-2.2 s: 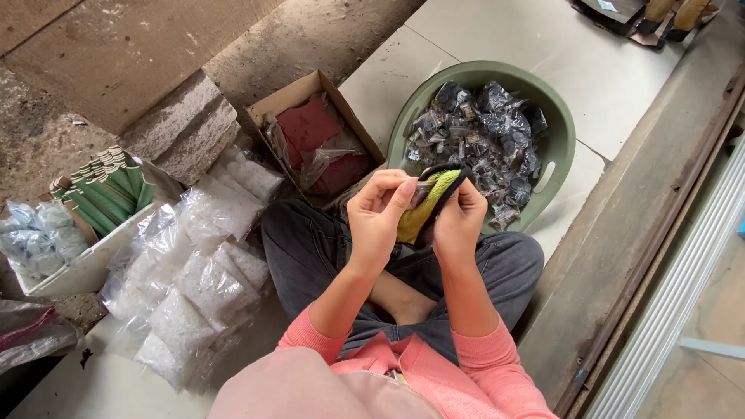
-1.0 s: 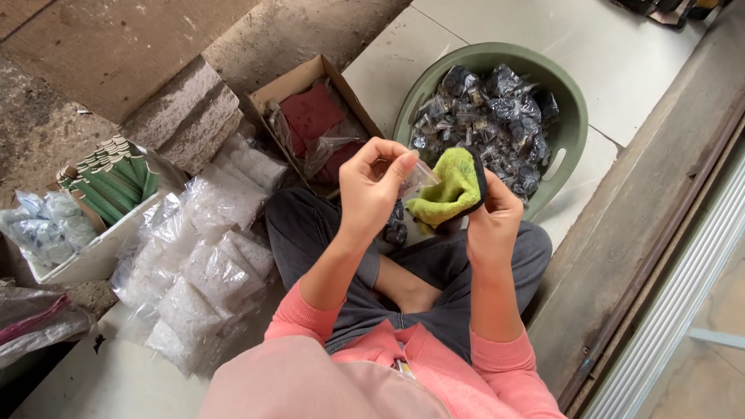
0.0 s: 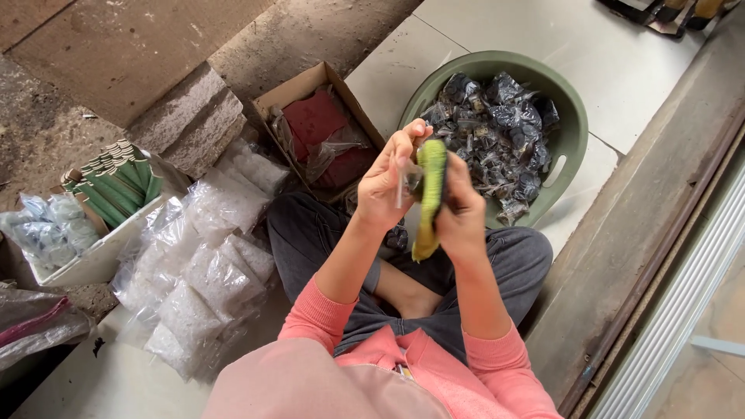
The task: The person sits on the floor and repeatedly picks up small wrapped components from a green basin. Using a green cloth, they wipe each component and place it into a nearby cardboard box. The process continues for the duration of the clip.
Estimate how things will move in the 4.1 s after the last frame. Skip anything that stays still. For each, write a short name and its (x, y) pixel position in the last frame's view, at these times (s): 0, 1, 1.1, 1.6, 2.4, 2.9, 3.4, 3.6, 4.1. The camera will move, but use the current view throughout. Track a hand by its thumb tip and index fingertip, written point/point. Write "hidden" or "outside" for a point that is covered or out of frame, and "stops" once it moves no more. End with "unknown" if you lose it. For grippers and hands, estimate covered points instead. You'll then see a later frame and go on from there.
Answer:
green cloth with black trim: (430, 196) (428, 196) (421, 202) (432, 216) (423, 221) (425, 206) (423, 215) (409, 219) (401, 215)
small clear bag with dark component: (406, 178) (416, 167) (419, 166) (410, 180) (420, 183) (424, 178) (409, 180) (386, 185) (364, 193)
left hand: (395, 158)/(398, 165) (383, 161)/(391, 170) (390, 161)/(402, 164) (408, 172)/(408, 171) (421, 176)/(420, 180) (425, 174)/(413, 184) (403, 173)/(407, 177) (383, 187)/(387, 189) (358, 209)/(348, 191)
right hand: (424, 187)/(428, 165) (440, 187)/(444, 161) (442, 185)/(442, 170) (462, 182)/(455, 186) (452, 181)/(443, 190) (439, 187)/(444, 179) (449, 187)/(443, 184) (419, 210)/(414, 185) (375, 216)/(368, 193)

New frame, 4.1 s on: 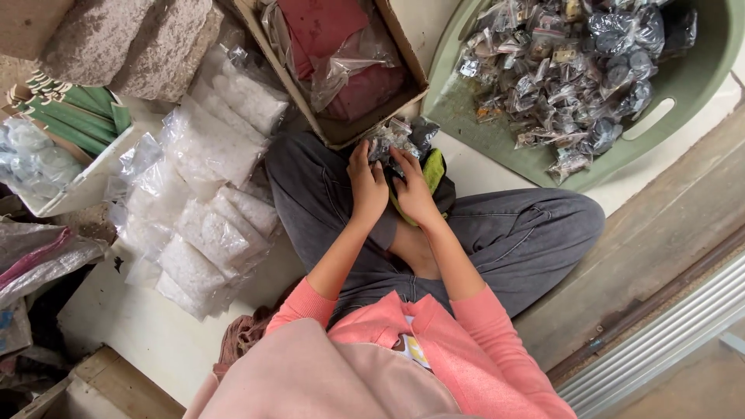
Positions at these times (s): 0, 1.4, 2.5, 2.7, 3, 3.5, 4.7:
green cloth with black trim: (428, 178) (510, 201) (512, 243) (483, 297) (518, 248) (482, 251) (473, 241)
small clear bag with dark component: hidden (522, 101) (512, 255) (517, 267) (516, 218) (517, 202) (509, 221)
left hand: (376, 165)/(364, 140) (526, 98)/(518, 97) (509, 282)/(502, 290) (517, 284)/(507, 280) (486, 227)/(491, 226) (450, 188)/(457, 210) (486, 261)/(461, 245)
right hand: (396, 177)/(390, 145) (527, 208)/(547, 181) (499, 248)/(514, 231) (530, 267)/(532, 267) (565, 238)/(546, 243) (563, 223)/(555, 232) (510, 208)/(501, 207)

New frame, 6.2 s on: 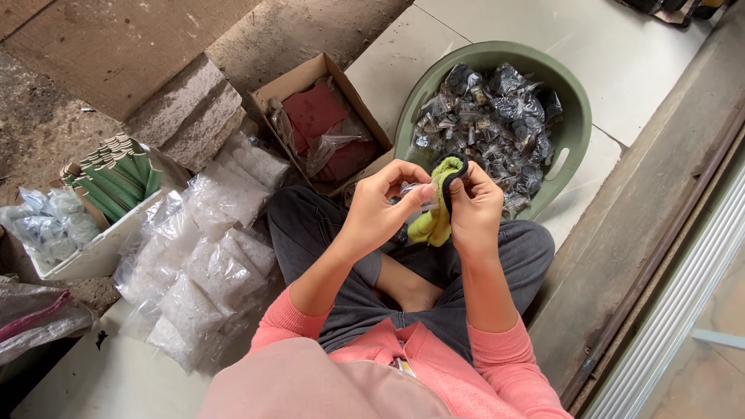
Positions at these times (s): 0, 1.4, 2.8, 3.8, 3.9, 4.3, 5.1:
green cloth with black trim: (439, 201) (440, 195) (436, 211) (406, 192) (389, 198) (420, 196) (431, 199)
small clear bag with dark component: (419, 196) (406, 179) (384, 171) (396, 170) (386, 171) (388, 178) (398, 184)
left hand: (430, 186)/(428, 178) (407, 168)/(409, 161) (372, 149)/(380, 151) (392, 147)/(403, 153) (376, 147)/(386, 157) (369, 152)/(385, 162) (385, 174)/(414, 138)
right hand: (455, 172)/(448, 180) (446, 182)/(468, 142) (461, 188)/(455, 199) (413, 195)/(402, 182) (407, 194)/(389, 188) (426, 180)/(430, 170) (431, 174)/(429, 189)

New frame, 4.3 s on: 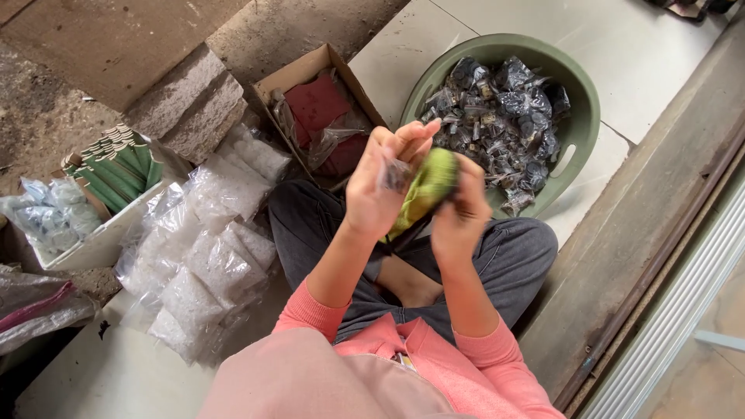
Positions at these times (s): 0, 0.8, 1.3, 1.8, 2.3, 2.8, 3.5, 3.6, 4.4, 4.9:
green cloth with black trim: (426, 192) (438, 195) (440, 192) (441, 203) (389, 212) (372, 209) (469, 227) (471, 227) (482, 186) (434, 193)
small clear bag with dark component: (393, 172) (405, 179) (405, 180) (424, 182) (370, 189) (363, 185) hidden hidden hidden hidden
small clear bag with metal component: hidden hidden hidden hidden hidden hidden (447, 170) (448, 172) (446, 159) (428, 175)
left hand: (375, 145)/(391, 157) (391, 169)/(422, 132) (393, 159)/(435, 129) (424, 183)/(432, 157) (378, 199)/(376, 203) (366, 202)/(364, 202) (441, 184)/(440, 181) (446, 181)/(441, 175) (438, 146)/(453, 138) (432, 176)/(426, 160)
right hand: (433, 176)/(438, 165) (438, 169)/(436, 185) (431, 181)/(432, 182) (451, 186)/(449, 191) (395, 208)/(393, 203) (373, 198)/(371, 197) (500, 225)/(490, 224) (503, 226)/(493, 224) (489, 182)/(483, 186) (451, 176)/(450, 181)

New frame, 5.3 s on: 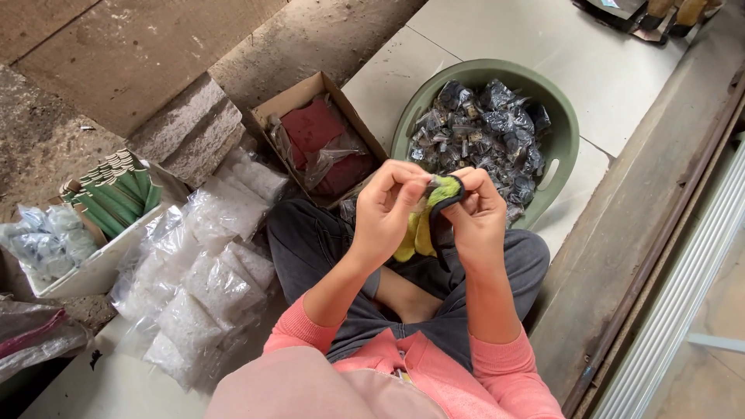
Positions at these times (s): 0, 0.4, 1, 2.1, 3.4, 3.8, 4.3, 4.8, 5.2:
green cloth with black trim: (428, 218) (439, 191) (429, 217) (427, 198) (422, 216) (436, 195) (427, 208) (435, 192) (423, 217)
small clear bag with metal component: (428, 186) (448, 176) hidden (417, 181) (419, 173) (409, 176) (412, 194) (413, 190) (413, 185)
left hand: (421, 179)/(426, 182) (418, 190)/(417, 186) (432, 192)/(432, 177) (401, 170)/(406, 170) (405, 173)/(405, 154) (412, 168)/(412, 162) (428, 184)/(429, 181) (428, 183)/(421, 180) (426, 179)/(419, 173)
right hand: (441, 188)/(453, 193) (482, 174)/(474, 182) (455, 186)/(458, 184) (437, 185)/(437, 179) (450, 179)/(434, 170) (447, 182)/(437, 156) (451, 167)/(438, 189) (430, 185)/(440, 186) (438, 186)/(443, 180)

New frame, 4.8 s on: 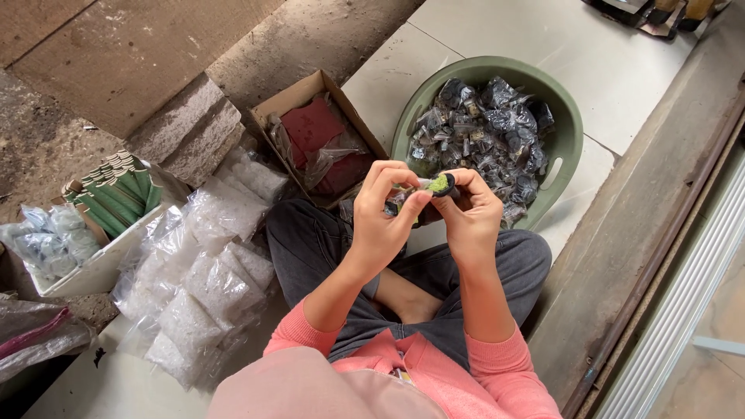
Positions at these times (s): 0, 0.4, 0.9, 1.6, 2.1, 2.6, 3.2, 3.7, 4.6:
green cloth with black trim: (433, 193) (421, 219) (434, 205) (441, 211) (428, 196) (428, 210) (389, 229) (403, 227) (486, 236)
small clear bag with metal component: (410, 192) (410, 187) (412, 191) (420, 185) (423, 185) (411, 183) (349, 202) hidden hidden
left hand: (425, 186)/(418, 182) (423, 181)/(416, 175) (419, 179)/(416, 172) (400, 164)/(396, 160) (429, 190)/(417, 164) (393, 177)/(401, 181) (354, 218)/(341, 213) (375, 229)/(369, 215) (478, 187)/(474, 187)
right hand: (428, 186)/(438, 188) (435, 188)/(441, 181) (435, 183)/(434, 177) (455, 195)/(454, 188) (434, 186)/(444, 194) (446, 193)/(437, 191) (369, 211)/(372, 210) (421, 213)/(413, 212) (510, 235)/(498, 238)

